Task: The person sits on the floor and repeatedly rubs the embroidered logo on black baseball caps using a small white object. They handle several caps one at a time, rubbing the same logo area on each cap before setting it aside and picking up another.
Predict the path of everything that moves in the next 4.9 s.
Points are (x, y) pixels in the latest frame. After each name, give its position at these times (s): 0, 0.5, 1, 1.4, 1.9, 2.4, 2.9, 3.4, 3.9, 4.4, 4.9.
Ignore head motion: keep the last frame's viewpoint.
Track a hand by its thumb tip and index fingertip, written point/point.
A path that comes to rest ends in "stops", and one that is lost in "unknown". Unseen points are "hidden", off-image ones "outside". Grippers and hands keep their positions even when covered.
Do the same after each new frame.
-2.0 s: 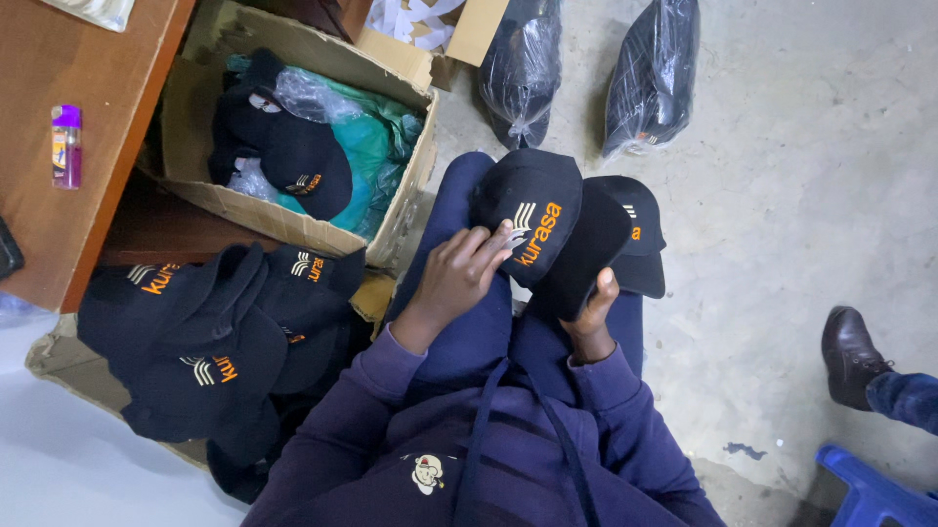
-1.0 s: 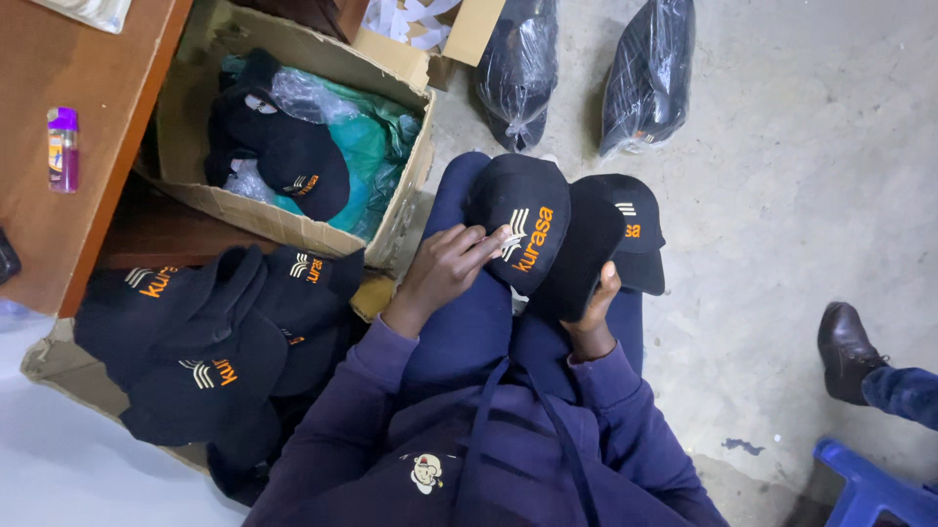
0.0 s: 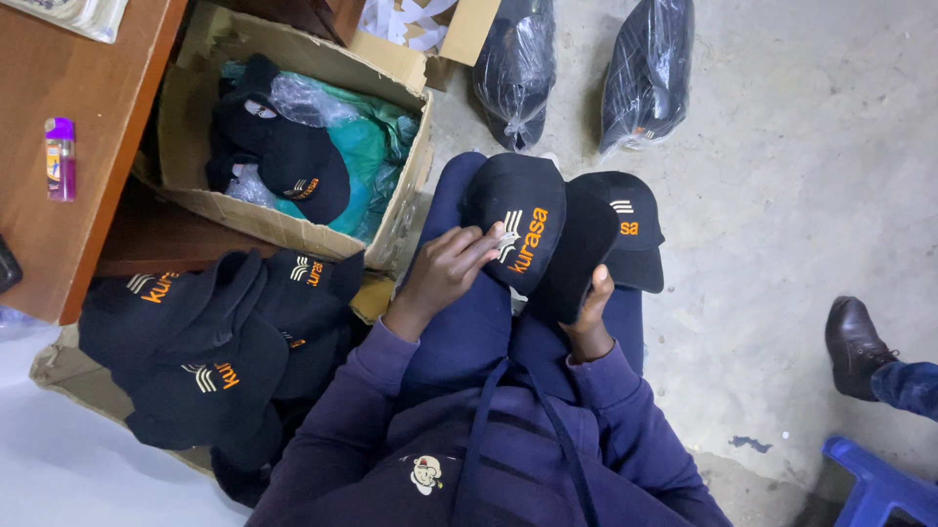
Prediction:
small whitish metal tool: (501, 240) (492, 243) (492, 251) (493, 250) (496, 247) (492, 247) (506, 255) stops
left hand: (503, 259)/(509, 239) (494, 264)/(499, 240) (496, 271)/(499, 248) (501, 269)/(504, 246) (496, 266)/(504, 245) (498, 264)/(501, 238) (508, 275)/(519, 259) (512, 277)/(523, 257) (509, 274)/(519, 257) (513, 276)/(522, 259) (506, 270)/(513, 256)
right hand: (606, 277)/(575, 274) (611, 273)/(567, 266) (613, 262)/(566, 257) (616, 259)/(568, 250) (619, 261)/(573, 239) (614, 256)/(567, 237) (616, 258)/(567, 236) (613, 247)/(558, 230) stops

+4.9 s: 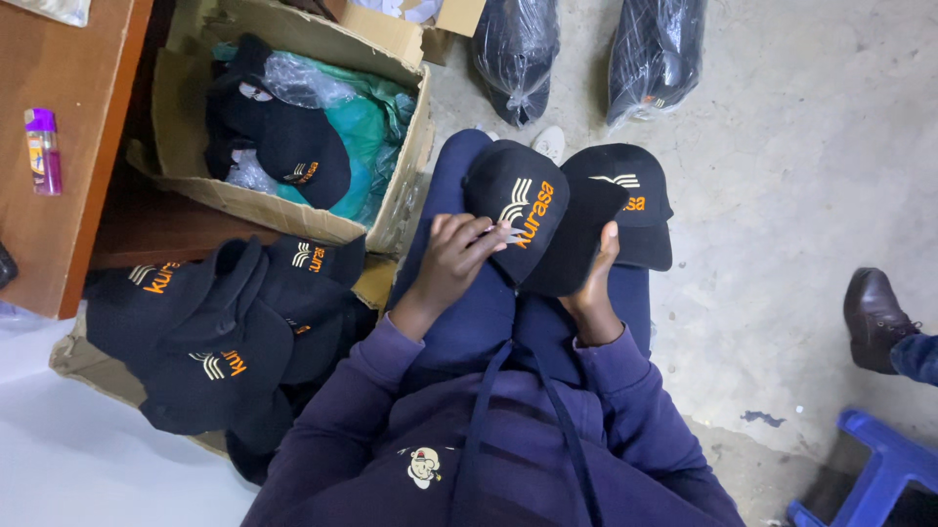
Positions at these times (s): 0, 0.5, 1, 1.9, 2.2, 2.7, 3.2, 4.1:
right hand: (617, 229)/(559, 211) (620, 229)/(562, 211) (604, 238)/(551, 226) (583, 256)/(554, 222) (581, 252)/(533, 236) (590, 249)/(533, 240) (576, 253)/(535, 241) (572, 260)/(524, 242)

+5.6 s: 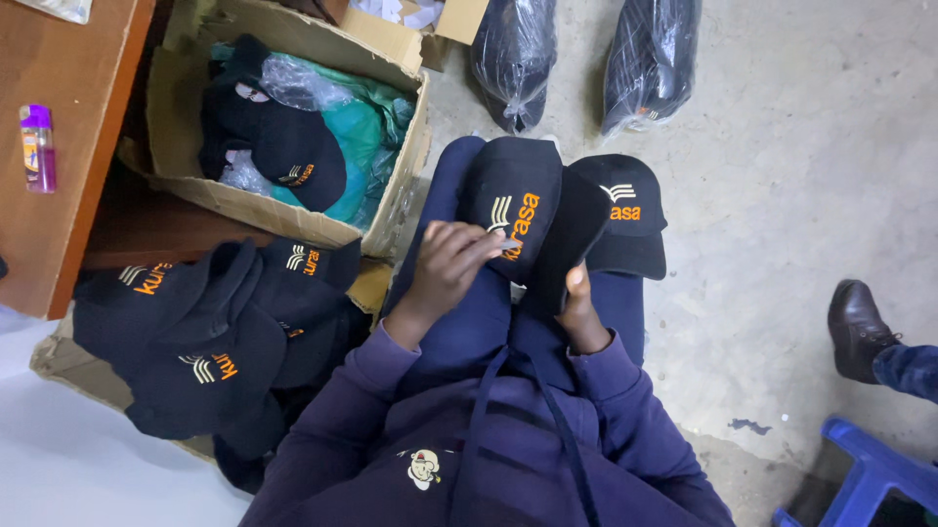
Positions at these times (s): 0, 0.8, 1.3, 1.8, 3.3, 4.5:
black baseball cap with kurasa logo: (529, 221) (539, 214) (446, 247) (185, 386) stops
black baseball cap with kurasa logo: (623, 212) (623, 212) (623, 212) (623, 212) (571, 181) (565, 200)
left hand: (497, 258)/(504, 245) (443, 254)/(456, 197) (367, 224)/(371, 197) (109, 373)/(99, 372) (509, 224)/(509, 217) (536, 277)/(545, 237)
right hand: (578, 274)/(553, 235) (601, 283)/(574, 234) (530, 302)/(510, 291) (499, 285)/(479, 282) (578, 229)/(574, 230) (603, 245)/(563, 217)

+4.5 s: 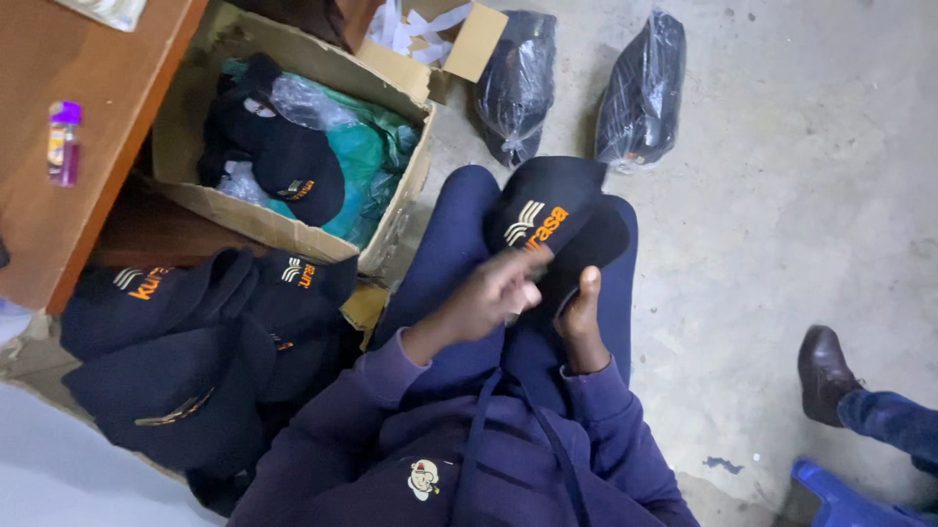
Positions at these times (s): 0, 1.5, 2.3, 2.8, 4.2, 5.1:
left hand: (533, 298)/(543, 262) (504, 261)/(508, 250) (501, 259)/(505, 244) (500, 258)/(503, 240) (501, 268)/(503, 247) (510, 272)/(510, 252)
right hand: (594, 274)/(557, 245) (613, 257)/(557, 227) (603, 267)/(551, 229) (601, 275)/(565, 244) (632, 259)/(575, 234) (628, 258)/(571, 235)

